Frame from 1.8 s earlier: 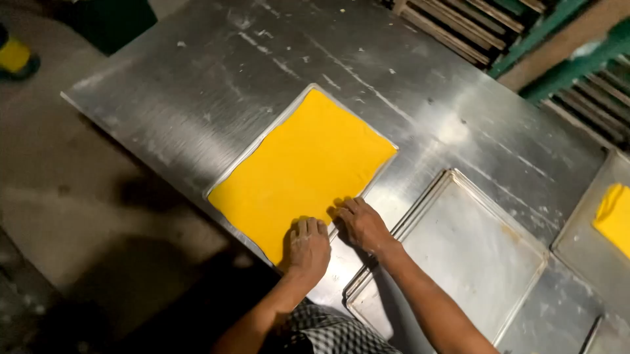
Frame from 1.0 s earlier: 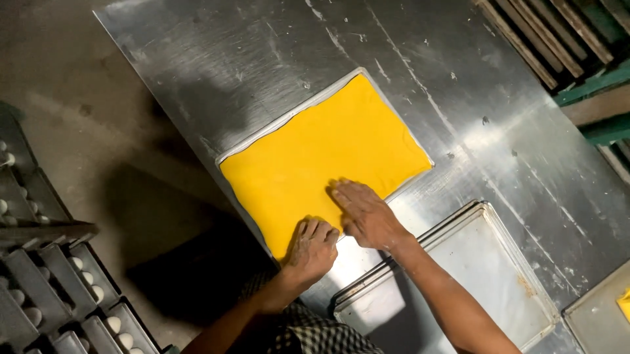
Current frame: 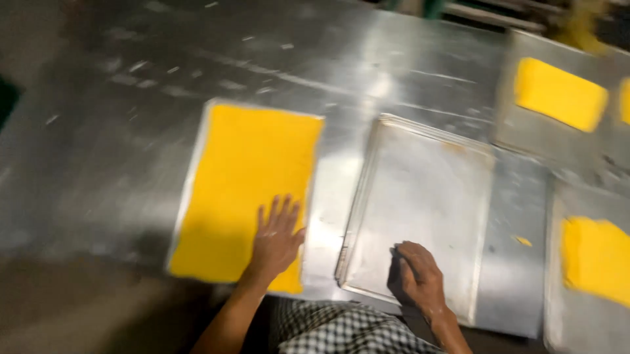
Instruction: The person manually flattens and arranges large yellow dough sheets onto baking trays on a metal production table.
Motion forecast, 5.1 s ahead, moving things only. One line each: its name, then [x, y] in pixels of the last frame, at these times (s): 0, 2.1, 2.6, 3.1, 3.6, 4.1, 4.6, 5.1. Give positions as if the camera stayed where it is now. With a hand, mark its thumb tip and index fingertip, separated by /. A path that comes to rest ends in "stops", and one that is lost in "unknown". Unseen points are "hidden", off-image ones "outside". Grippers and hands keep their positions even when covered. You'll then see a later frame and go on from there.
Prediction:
stack of empty metal baking trays: [418, 216] [206, 190] [124, 124] [124, 124] [124, 124] [124, 124] hidden hidden
metal baking tray: [589, 270] [589, 270] [589, 270] outside outside [516, 278] [492, 260] [492, 260]
yellow dough sheet: [598, 258] [598, 258] [598, 258] [598, 258] outside outside [554, 270] [613, 251]
left hand: [303, 231]/[295, 204] [120, 192]/[118, 191] unknown
right hand: [406, 261]/[402, 250] [237, 225]/[247, 234] [257, 221]/[258, 224] outside outside outside [519, 251]/[532, 243] [511, 265]/[524, 278]

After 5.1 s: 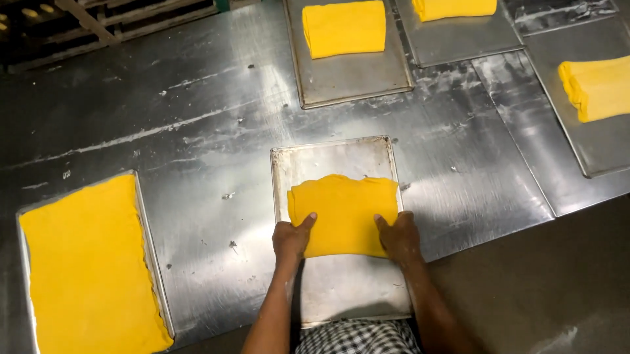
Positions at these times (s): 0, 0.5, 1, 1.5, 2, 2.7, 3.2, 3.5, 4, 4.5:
yellow dough sheet: [345, 216] [343, 223] [344, 235] [345, 227] [348, 233] [343, 241] [341, 236] [344, 238] [351, 234] [360, 224]
left hand: [317, 216]/[303, 234] [305, 211]/[291, 217] [311, 206]/[283, 214] [320, 237]/[290, 243] [310, 240]/[290, 240] [314, 224]/[296, 205] [321, 212]/[311, 188] [318, 216]/[281, 195] [326, 230]/[303, 223] [316, 223]/[320, 201]
right hand: [377, 217]/[399, 218] [384, 208]/[402, 210] [376, 202]/[404, 208] [382, 223]/[405, 233] [389, 229]/[411, 230] [370, 224]/[377, 203] [362, 210]/[370, 191] [368, 219]/[384, 194] [378, 227]/[393, 233] [391, 213]/[399, 205]

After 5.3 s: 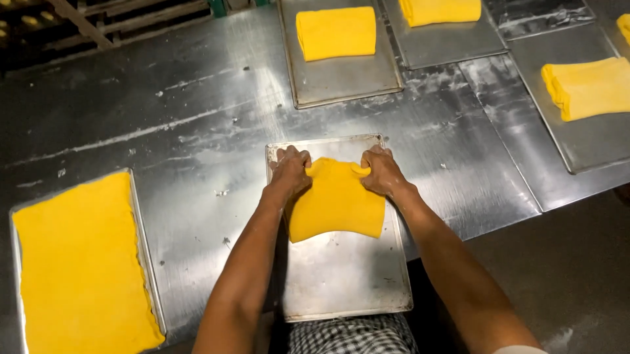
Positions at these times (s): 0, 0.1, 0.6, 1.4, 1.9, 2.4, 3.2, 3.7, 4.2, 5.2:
yellow dough sheet: [337, 199] [336, 200] [341, 236] [330, 240] [334, 247] [329, 242] [332, 241] [339, 237] [331, 244] [346, 234]
left hand: [308, 182]/[305, 166] [306, 189]/[304, 175] [323, 313]/[319, 283] [310, 281]/[292, 268] [307, 252]/[281, 254] [293, 254]/[273, 251] [307, 210]/[294, 215] [305, 228]/[284, 208] [303, 239]/[289, 236] [305, 247]/[293, 257]
right hand: [363, 183]/[368, 168] [367, 190]/[370, 179] [402, 299]/[389, 285] [376, 270]/[389, 264] [374, 248]/[386, 253] [370, 255]/[388, 259] [356, 206]/[371, 203] [366, 230]/[384, 210] [361, 232]/[375, 230] [391, 239]/[409, 248]

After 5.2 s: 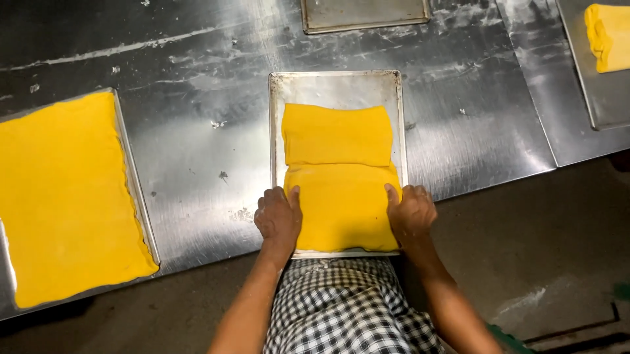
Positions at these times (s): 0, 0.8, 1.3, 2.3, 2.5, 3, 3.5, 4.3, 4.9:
yellow dough sheet: [341, 178] [324, 186] [324, 197] [331, 176] [333, 176] [332, 170] [330, 172] [329, 173] [332, 168]
left hand: [295, 187]/[282, 197] [283, 178]/[264, 178] [281, 181]/[280, 178] [301, 109]/[288, 92] [295, 110]/[283, 105] [293, 89]/[285, 92] [293, 115]/[279, 113] [285, 123]/[275, 129] [295, 137]/[268, 133]
right hand: [387, 188]/[404, 198] [366, 185]/[385, 180] [361, 185]/[365, 175] [366, 94]/[379, 82] [378, 89]/[389, 86] [373, 88]/[382, 97] [362, 110]/[379, 104] [370, 121]/[379, 134] [361, 154]/[380, 152]

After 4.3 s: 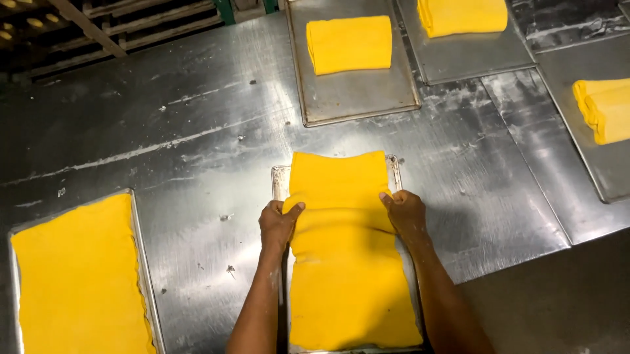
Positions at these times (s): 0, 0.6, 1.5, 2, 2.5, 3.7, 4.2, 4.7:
left hand: [302, 206]/[292, 211] [312, 218]/[286, 214] [308, 221]/[284, 223] [306, 170]/[292, 171] [293, 167]/[284, 168] [303, 186]/[294, 191] [319, 205]/[306, 209] [310, 196]/[294, 200]
right hand: [382, 196]/[393, 208] [378, 231]/[396, 227] [382, 212]/[399, 218] [364, 167]/[380, 159] [373, 154]/[384, 152] [363, 181]/[377, 180] [358, 205]/[371, 204] [370, 183]/[384, 179]

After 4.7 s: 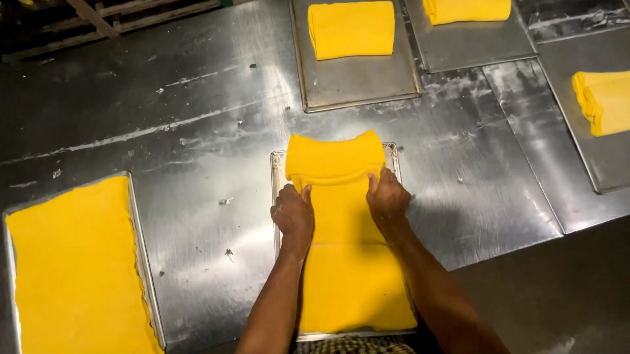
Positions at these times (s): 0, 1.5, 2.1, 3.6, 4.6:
yellow dough sheet: [346, 235] [345, 248] [344, 244] [338, 237] [346, 240]
left hand: [309, 190]/[292, 194] [293, 173]/[270, 185] [295, 162]/[271, 155] [284, 186]/[274, 190] [301, 216]/[285, 224]
right hand: [370, 176]/[384, 172] [365, 175]/[385, 180] [373, 156]/[390, 152] [372, 179]/[389, 186] [377, 215]/[393, 217]

